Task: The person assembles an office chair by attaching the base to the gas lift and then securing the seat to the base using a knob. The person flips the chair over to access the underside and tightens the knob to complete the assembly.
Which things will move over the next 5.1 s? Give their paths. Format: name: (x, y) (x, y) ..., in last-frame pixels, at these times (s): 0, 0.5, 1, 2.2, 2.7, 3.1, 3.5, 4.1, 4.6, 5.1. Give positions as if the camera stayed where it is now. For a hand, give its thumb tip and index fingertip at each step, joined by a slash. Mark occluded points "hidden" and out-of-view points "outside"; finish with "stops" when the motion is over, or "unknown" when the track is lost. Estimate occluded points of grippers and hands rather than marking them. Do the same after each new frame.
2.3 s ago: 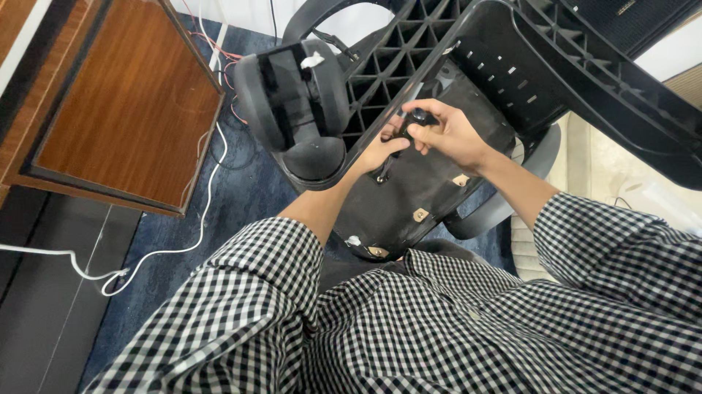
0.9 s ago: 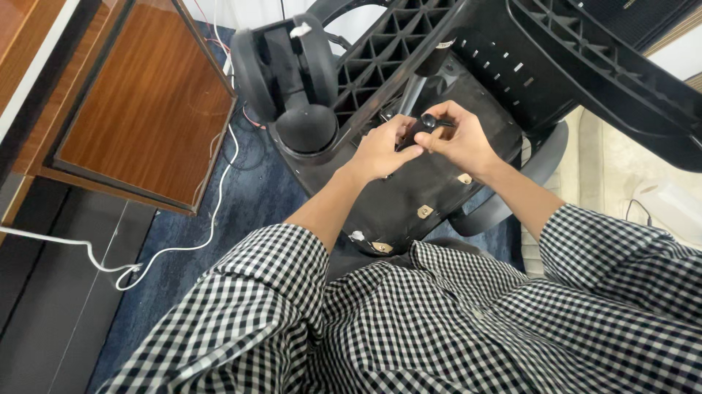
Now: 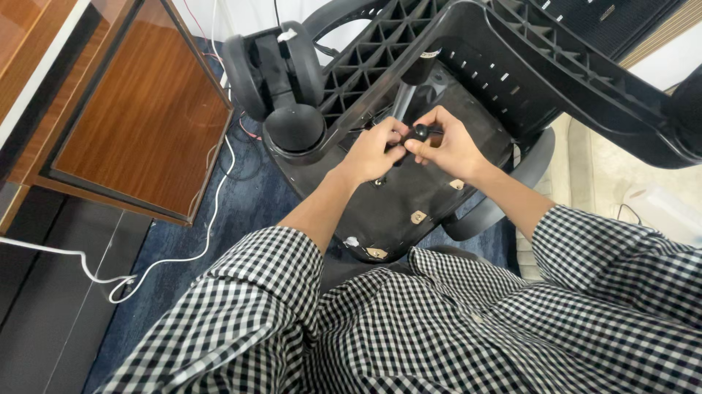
black-handled screwdriver: (409, 140) (404, 145) (401, 147) (397, 147) (396, 152) (398, 152) (398, 150) (398, 143) (400, 142) (400, 149)
right hand: (409, 143)/(419, 130) (407, 153)/(415, 135) (402, 155)/(407, 138) (403, 156)/(403, 134) (401, 160)/(402, 139) (402, 162)/(403, 142) (403, 164)/(403, 143) (405, 152)/(404, 135) (406, 151)/(408, 135) (401, 160)/(412, 142)

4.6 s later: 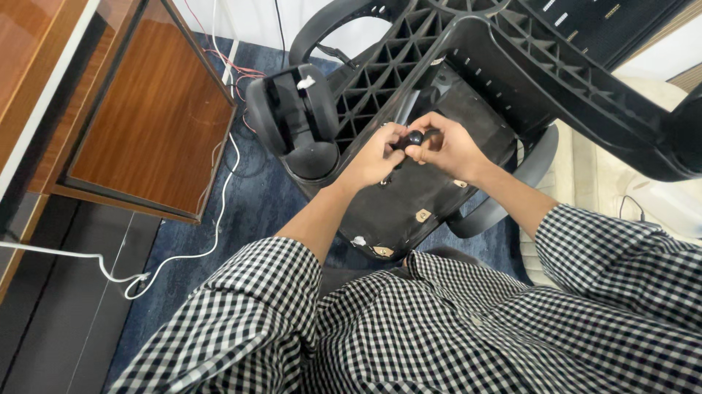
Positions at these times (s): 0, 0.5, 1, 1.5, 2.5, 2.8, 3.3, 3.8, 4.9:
black office chair: (426, 101) (426, 101) (426, 101) (426, 101) (413, 135) (411, 130) (417, 112) (419, 128) (443, 129)
black-handled screwdriver: (404, 143) (404, 150) (403, 149) (403, 151) (476, 198) (496, 228) (493, 228) (462, 195) (494, 229)
left hand: (407, 156)/(411, 135) (405, 160)/(409, 140) (407, 163)/(408, 141) (398, 160)/(406, 139) (337, 200)/(311, 192) (337, 206)/(332, 207) (376, 241)/(369, 231) (386, 210)/(387, 204) (387, 241)/(393, 228)
right hand: (409, 153)/(411, 136) (405, 161)/(416, 143) (406, 162)/(414, 140) (405, 163)/(413, 144) (461, 155)/(461, 147) (451, 202)/(435, 197) (451, 200)/(439, 194) (449, 203)/(441, 194) (448, 205)/(439, 196)

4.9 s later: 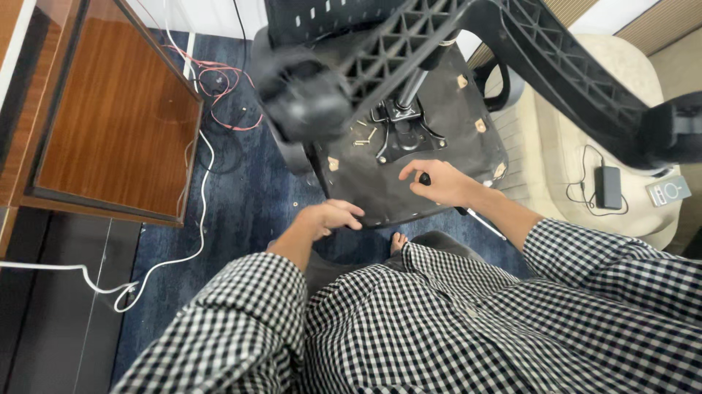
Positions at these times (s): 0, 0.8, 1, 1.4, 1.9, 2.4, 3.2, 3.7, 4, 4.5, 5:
black office chair: (400, 109) (420, 97) (417, 98) (412, 99) (401, 96) (397, 90) (405, 70) (400, 70) (393, 77) (398, 84) (398, 84)
black-handled screwdriver: (461, 208) (458, 206) (459, 205) (434, 184) (431, 180) (438, 171) hidden hidden hidden (452, 179) (437, 118)
left hand: (358, 229)/(364, 214) (349, 169)/(354, 154) (339, 188)/(349, 169) (375, 198)/(372, 185) (375, 173)/(377, 160) (379, 175)/(381, 163) (407, 112)/(399, 67) (482, 161)/(515, 122) (512, 185)/(572, 136) (379, 174)/(386, 162) (375, 166)/(380, 159)
right hand: (414, 189)/(404, 179) (429, 198)/(417, 179) (427, 195)/(416, 178) (426, 193)/(417, 175) (417, 189)/(417, 174) (429, 175)/(434, 170) (424, 211)/(418, 180) (398, 197)/(396, 178) (406, 198)/(403, 179) (432, 171)/(442, 149) (438, 117)/(452, 97)

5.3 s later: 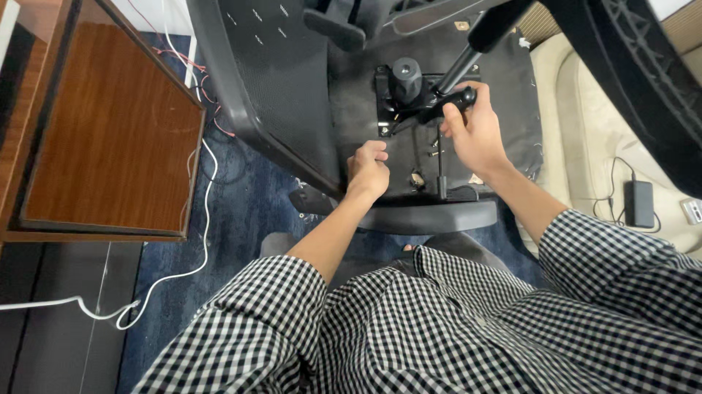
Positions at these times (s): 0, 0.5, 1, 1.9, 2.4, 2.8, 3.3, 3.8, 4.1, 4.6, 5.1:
black-handled screwdriver: (432, 113) (426, 110) (422, 111) (411, 111) (413, 111) (408, 115) (413, 107) (410, 103) stops
left hand: (377, 160)/(382, 145) (384, 171)/(389, 156) (384, 173)/(388, 157) (417, 126)/(407, 103) (416, 125)/(404, 97) (416, 129)/(413, 103) (399, 117)/(413, 94) (407, 115)/(405, 88) (417, 120)/(416, 93) (401, 112)/(411, 86) (407, 109)/(404, 86)
right hand: (448, 106)/(458, 91) (435, 105)/(445, 89) (432, 106)/(441, 88) (423, 122)/(416, 92) (420, 121)/(415, 99) (418, 125)/(425, 104) (416, 117)/(427, 101) (422, 109)/(416, 89) (408, 119)/(424, 100) (414, 112)/(418, 90) (424, 110)/(415, 88)

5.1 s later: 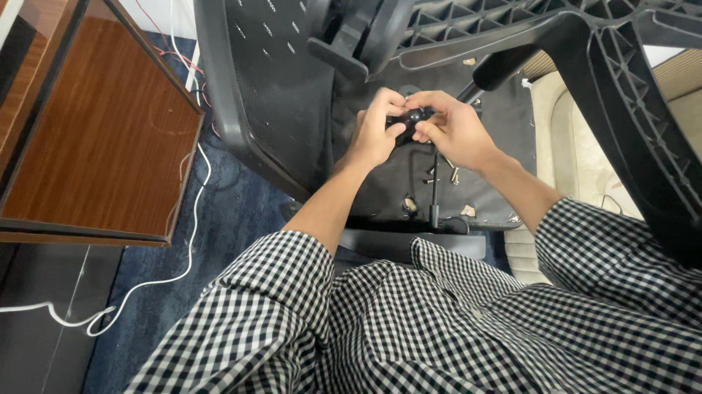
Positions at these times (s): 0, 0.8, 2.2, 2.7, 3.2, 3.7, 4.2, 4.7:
black-handled screwdriver: (404, 123) (403, 121) (403, 128) (403, 133) (403, 124) (402, 133) (398, 135) (399, 140)
left hand: (402, 126)/(401, 104) (408, 139)/(399, 110) (407, 145)/(404, 122) (410, 148)/(402, 124) (386, 135)/(399, 113) (402, 144)/(395, 119) (401, 147)/(393, 122) (401, 150)/(402, 128)
right hand: (420, 127)/(412, 106) (408, 127)/(413, 110) (401, 143)/(419, 120) (401, 147)/(423, 126) (411, 133)/(413, 113) (407, 142)/(400, 122) (405, 148)/(394, 122) (397, 154)/(403, 130)

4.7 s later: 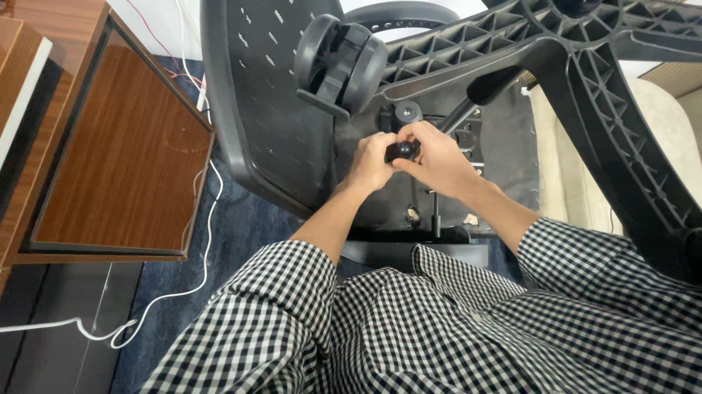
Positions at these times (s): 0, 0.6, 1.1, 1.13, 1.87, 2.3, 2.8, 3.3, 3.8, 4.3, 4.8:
left hand: (402, 159)/(403, 138) (405, 162)/(399, 136) (401, 161)/(400, 138) (401, 161)/(397, 136) (402, 165)/(394, 140) (403, 162)/(399, 137) (401, 164)/(393, 136) (400, 162)/(396, 139) (400, 158)/(394, 133) (402, 163)/(398, 137) (395, 151)/(394, 121)
right hand: (398, 165)/(403, 141) (402, 168)/(399, 147) (401, 167)/(404, 141) (402, 165)/(402, 140) (407, 164)/(401, 142) (405, 162)/(403, 141) (406, 160)/(399, 138) (402, 165)/(400, 143) (405, 158)/(400, 135) (400, 167)/(400, 142) (411, 149)/(400, 126)

